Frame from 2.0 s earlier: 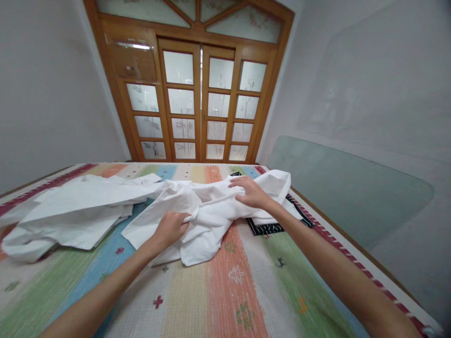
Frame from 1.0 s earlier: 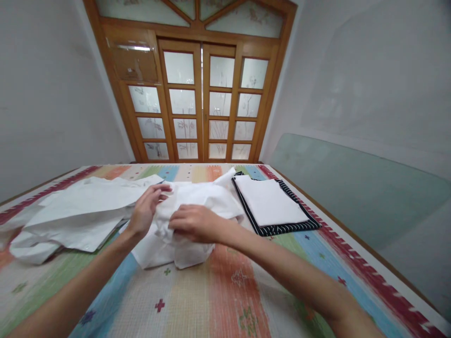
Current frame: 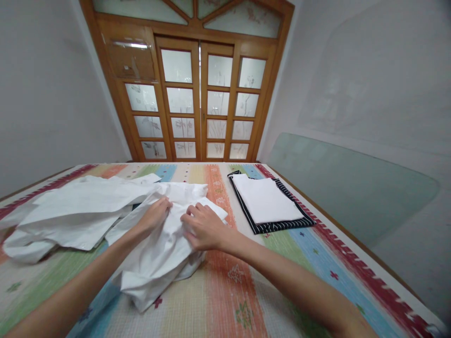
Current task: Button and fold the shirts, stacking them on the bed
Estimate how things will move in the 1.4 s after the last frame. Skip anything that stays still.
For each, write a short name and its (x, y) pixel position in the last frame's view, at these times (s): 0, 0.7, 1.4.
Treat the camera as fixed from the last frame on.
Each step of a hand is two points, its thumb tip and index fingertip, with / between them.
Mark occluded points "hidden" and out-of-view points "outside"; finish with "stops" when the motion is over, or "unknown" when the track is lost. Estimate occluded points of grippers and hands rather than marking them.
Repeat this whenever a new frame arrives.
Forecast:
white button-up shirt: (166, 238) (158, 246) (147, 237)
left hand: (172, 204)/(169, 209) (185, 221)/(188, 209) (142, 204)/(143, 200)
right hand: (183, 236)/(184, 227) (127, 302)/(132, 292) (173, 270)/(185, 267)

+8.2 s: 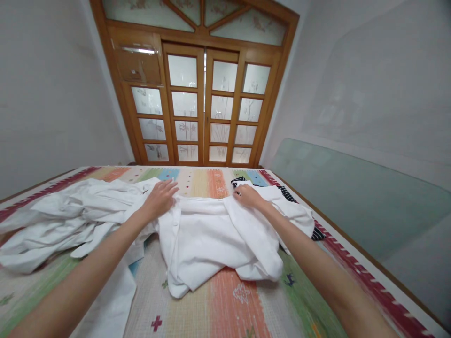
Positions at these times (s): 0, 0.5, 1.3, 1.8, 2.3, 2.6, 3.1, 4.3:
white button-up shirt: (208, 237) (206, 237) (205, 242) (204, 239) (205, 230) (205, 227) (206, 226) (212, 233)
left hand: (171, 200)/(178, 193) (173, 204)/(171, 202) (173, 198)/(173, 200) (163, 206)/(169, 199) (153, 197)/(157, 194) (157, 192)/(152, 189) (163, 184)/(157, 181) (185, 207)/(187, 200)
right hand: (235, 194)/(235, 196) (227, 207)/(222, 201) (220, 206)/(220, 202) (223, 201)/(221, 198) (233, 179)/(229, 178) (238, 171)/(234, 170) (249, 176)/(245, 175) (244, 180)/(240, 178)

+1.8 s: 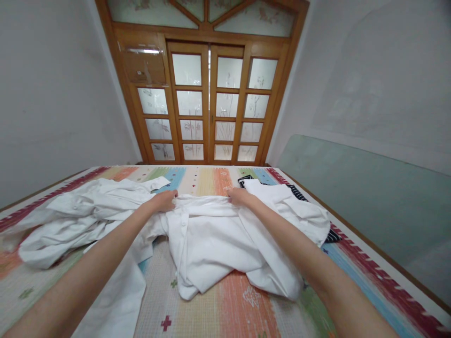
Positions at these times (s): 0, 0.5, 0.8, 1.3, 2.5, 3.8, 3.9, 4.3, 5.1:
white button-up shirt: (211, 238) (212, 230) (213, 227) (214, 226) (219, 233) stops
left hand: (170, 205)/(176, 198) (160, 196)/(164, 193) (164, 191)/(159, 188) (169, 184)/(164, 180) (192, 207)/(194, 199) (186, 201)/(194, 195) (183, 201)/(193, 194) (176, 197)/(184, 192) (180, 194)/(179, 197)
right hand: (230, 200)/(228, 197) (241, 178)/(236, 176) (246, 169)/(242, 168) (257, 174)/(253, 173) (252, 179)/(248, 176) (234, 192)/(228, 188) (235, 192)/(227, 189) (238, 191)/(230, 186) (235, 193)/(234, 192)

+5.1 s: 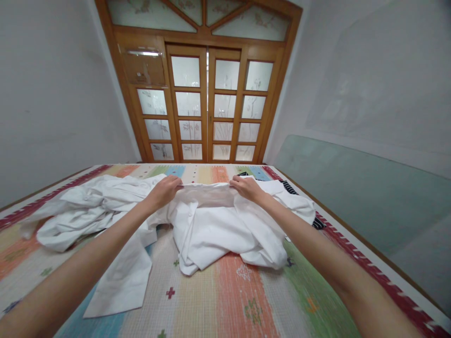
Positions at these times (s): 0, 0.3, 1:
right hand: (231, 186)/(230, 186) (233, 190)/(234, 188) (214, 192)/(211, 193)

